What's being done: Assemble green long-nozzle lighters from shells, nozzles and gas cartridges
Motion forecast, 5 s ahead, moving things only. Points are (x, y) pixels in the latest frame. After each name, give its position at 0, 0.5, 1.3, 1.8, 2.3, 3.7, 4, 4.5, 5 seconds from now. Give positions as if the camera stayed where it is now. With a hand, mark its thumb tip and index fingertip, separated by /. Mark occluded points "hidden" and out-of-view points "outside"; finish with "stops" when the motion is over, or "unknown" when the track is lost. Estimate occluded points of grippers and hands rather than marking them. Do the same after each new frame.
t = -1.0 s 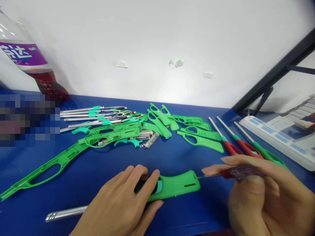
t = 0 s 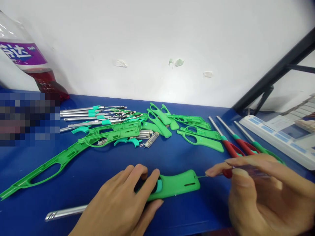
small screwdriver with red and clear purple handle: (228, 173) (227, 172) (227, 175) (227, 175) (232, 175) (184, 157) (182, 156) (180, 157) (179, 158)
right hand: (227, 167)/(245, 161) (229, 166)/(241, 156) (223, 172)/(264, 170) (222, 170)/(238, 174) (232, 171)/(231, 170) (190, 160)/(186, 159) (188, 161)/(182, 159) (186, 162)/(182, 161) (182, 175)/(177, 167)

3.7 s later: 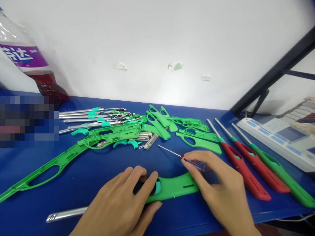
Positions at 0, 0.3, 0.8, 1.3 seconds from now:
right hand: (189, 161)/(186, 160) (187, 162)/(182, 160) (186, 163)/(182, 162) (181, 176)/(176, 168)

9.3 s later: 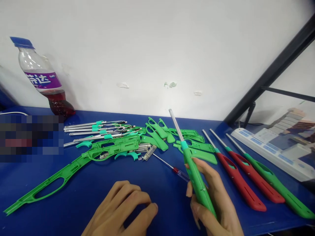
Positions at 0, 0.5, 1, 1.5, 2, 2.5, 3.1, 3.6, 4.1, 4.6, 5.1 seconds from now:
green long-nozzle lighter: (191, 167) (185, 165) (149, 200) (148, 204) (143, 197) (145, 199) (143, 201) (141, 198) (143, 200) stops
right hand: (193, 192)/(194, 163) (188, 189)/(187, 164) (167, 233)/(160, 202) (166, 224)/(163, 200) (175, 199)/(170, 194) (193, 186)/(186, 183) (190, 159)/(185, 154) (173, 146)/(174, 140) (171, 146)/(171, 139) (168, 148)/(167, 140) (169, 147)/(169, 140)

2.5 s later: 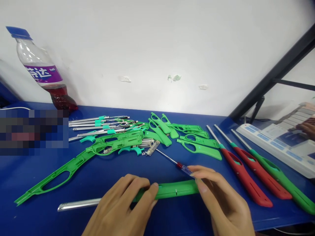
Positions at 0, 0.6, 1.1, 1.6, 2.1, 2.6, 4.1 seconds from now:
green long-nozzle lighter: (149, 193) (147, 195) (145, 193) (146, 194) (145, 196) (146, 195) (136, 195)
left hand: (146, 198)/(157, 187) (149, 203)/(157, 183) (139, 196)/(156, 183) (138, 195)/(157, 183) (137, 195)/(157, 184) (146, 196)/(159, 181) (139, 190)/(156, 175)
right hand: (198, 182)/(191, 179) (195, 155)/(189, 150) (176, 142)/(177, 136) (175, 142)/(174, 135) (171, 144)/(170, 136) (172, 143)/(172, 136) (175, 143)/(176, 140)

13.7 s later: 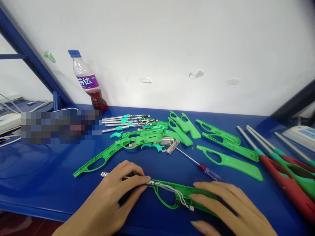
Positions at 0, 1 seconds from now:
right hand: (193, 217)/(193, 197) (206, 204)/(193, 199)

